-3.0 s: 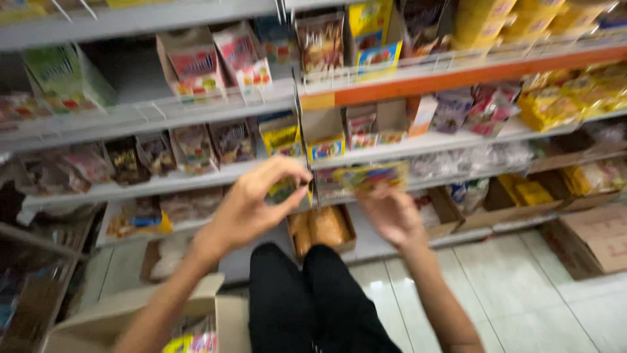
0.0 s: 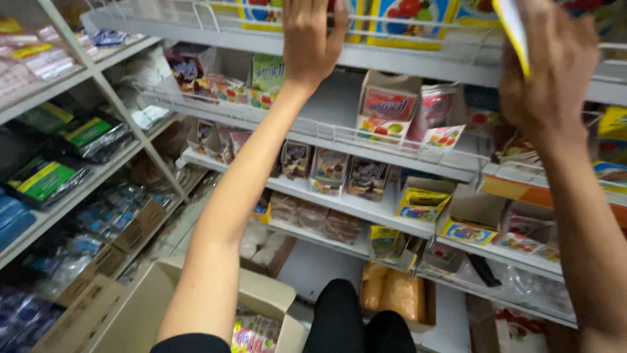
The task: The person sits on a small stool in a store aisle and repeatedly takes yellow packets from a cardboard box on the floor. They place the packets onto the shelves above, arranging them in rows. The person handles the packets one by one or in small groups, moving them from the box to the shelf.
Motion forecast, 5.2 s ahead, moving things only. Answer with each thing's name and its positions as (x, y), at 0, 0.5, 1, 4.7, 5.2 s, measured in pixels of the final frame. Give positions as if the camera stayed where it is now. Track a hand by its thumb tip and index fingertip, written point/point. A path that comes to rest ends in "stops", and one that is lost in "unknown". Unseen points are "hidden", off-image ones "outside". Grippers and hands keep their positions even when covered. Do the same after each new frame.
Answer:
small yellow Satelit display box: hidden hidden hidden (375, 272) (350, 320)
yellow agar powder packet: (512, 31) (510, 26) (517, 35) (458, 348) (400, 347)
right hand: (519, 43)/(523, 12) (524, 58)/(530, 18) (532, 54)/(542, 20) outside/(426, 351) outside/(402, 344)

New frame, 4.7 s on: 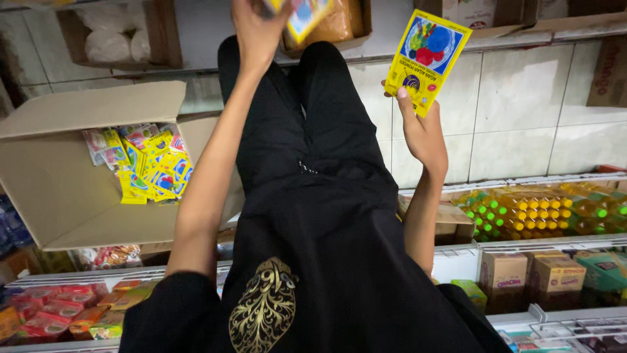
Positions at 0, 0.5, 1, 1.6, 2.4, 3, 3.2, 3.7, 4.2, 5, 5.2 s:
small yellow Satelit display box: (306, 14) (292, 96) (293, 148) (288, 141) (231, 159) (248, 141) (241, 146) (243, 146) (249, 144) (245, 140) (247, 138)
yellow agar powder packet: (427, 61) (353, 97) (321, 102) hidden hidden hidden hidden hidden hidden hidden hidden
yellow agar powder packet: hidden hidden hidden hidden hidden hidden hidden hidden (175, 166) (157, 169) (129, 173)
left hand: (293, 3)/outside (292, 113)/(262, 78) (287, 152)/(276, 114) (287, 156)/(274, 109) unknown
right hand: (401, 89)/(389, 84) (352, 108)/(355, 93) (335, 97)/(332, 83) (308, 142)/(302, 111) (241, 158)/(238, 125) (258, 139)/(260, 121) (253, 144)/(252, 125) (253, 145)/(251, 123) (259, 142)/(259, 121) (257, 139)/(256, 115) (259, 136)/(257, 113)

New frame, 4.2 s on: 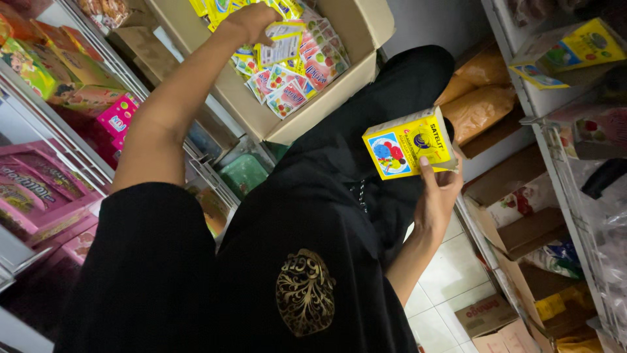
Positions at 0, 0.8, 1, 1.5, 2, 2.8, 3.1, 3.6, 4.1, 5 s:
small yellow Satelit display box: (409, 146) (411, 141) (414, 142) (421, 162) (419, 182) (421, 191) (422, 191) (433, 187) (422, 164) hidden
yellow agar powder packet: (280, 43) (289, 39) (293, 23) (353, 23) (454, 143) (447, 135) (450, 143) hidden hidden hidden
left hand: (269, 45)/(274, 29) (277, 38)/(274, 28) (289, 17)/(278, 19) (370, 44)/(356, 40) (440, 156)/(433, 143) (443, 126)/(450, 102) (448, 133)/(458, 119) (448, 160)/(464, 145) (429, 142)/(446, 121) unknown
right hand: (422, 159)/(439, 147) (424, 155)/(442, 140) (427, 156)/(445, 141) (454, 149)/(445, 141) (449, 154)/(436, 146) (446, 173)/(435, 158) (449, 170)/(435, 157) (453, 172)/(440, 158) (434, 156)/(434, 145) outside

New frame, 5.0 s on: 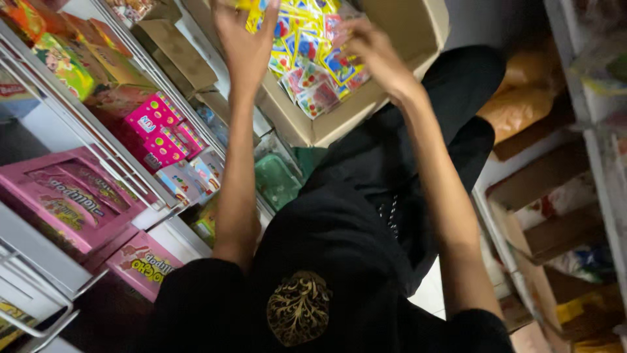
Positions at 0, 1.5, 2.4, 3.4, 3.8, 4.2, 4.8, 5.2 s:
small yellow Satelit display box: hidden outside (402, 103) (526, 203) (523, 185) (503, 168) (495, 188) (489, 201)
yellow agar powder packet: hidden (403, 16) (581, 231) (597, 282) (588, 267) (603, 266) (607, 325) (587, 285)
right hand: (348, 42)/(338, 29) (434, 20)/(431, 5) (601, 254)/(578, 214) (599, 305)/(605, 288) (608, 300)/(604, 274) outside outside (616, 315)/(605, 304)

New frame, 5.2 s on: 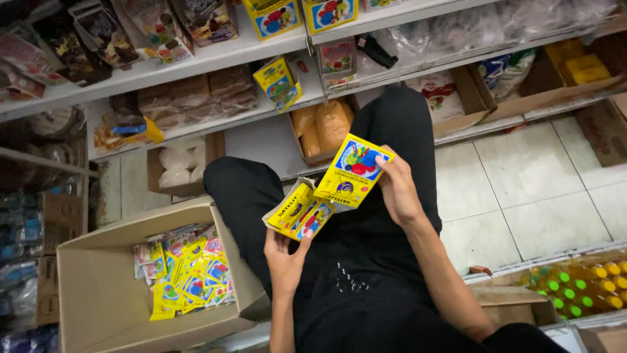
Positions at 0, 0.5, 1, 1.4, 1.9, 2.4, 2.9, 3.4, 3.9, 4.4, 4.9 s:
small yellow Satelit display box: (299, 211) (309, 206) (303, 206) (298, 202) (316, 181) (313, 156) (311, 130) (336, 147) (336, 150) (341, 156) (335, 154)
yellow agar powder packet: (354, 172) (354, 166) (356, 173) (366, 179) (385, 155) (380, 125) (386, 102) (375, 107) (378, 111) (370, 119) (358, 125)
left hand: (309, 233)/(288, 215) (321, 226)/(297, 207) (322, 224)/(296, 209) (316, 222)/(289, 210) (325, 204)/(303, 188) (320, 174)/(302, 161) (317, 149)/(301, 137) (325, 154)/(320, 135) (324, 156)/(324, 138) (329, 157)/(332, 141) (325, 155)/(327, 140)
right hand: (379, 158)/(372, 162) (380, 154)/(372, 156) (380, 160)/(373, 163) (390, 170)/(384, 172) (401, 149)/(393, 146) (391, 124)/(397, 122) (394, 119)/(399, 112) (373, 119)/(379, 112) (374, 119)/(374, 117) (360, 134)/(363, 124) (355, 134)/(359, 123)

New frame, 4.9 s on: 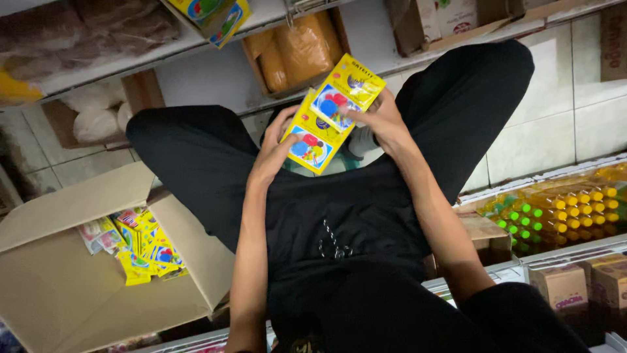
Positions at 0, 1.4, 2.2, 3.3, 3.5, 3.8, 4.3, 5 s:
small yellow Satelit display box: (313, 135) (308, 132) (310, 135) (305, 93) (312, 91) (309, 101) (205, 220) (186, 227)
left hand: (300, 139)/(301, 112) (296, 135)/(293, 112) (295, 142)/(293, 114) (296, 113)/(279, 93) (302, 111)/(290, 91) (296, 121)/(285, 94) (167, 282)/(164, 261) (178, 250)/(170, 240)
right hand: (343, 111)/(347, 86) (328, 121)/(327, 109) (335, 111)/(337, 102) (316, 120)/(307, 109) (323, 115)/(315, 106) (317, 121)/(310, 108) (220, 232)/(208, 217) (201, 241)/(188, 229)

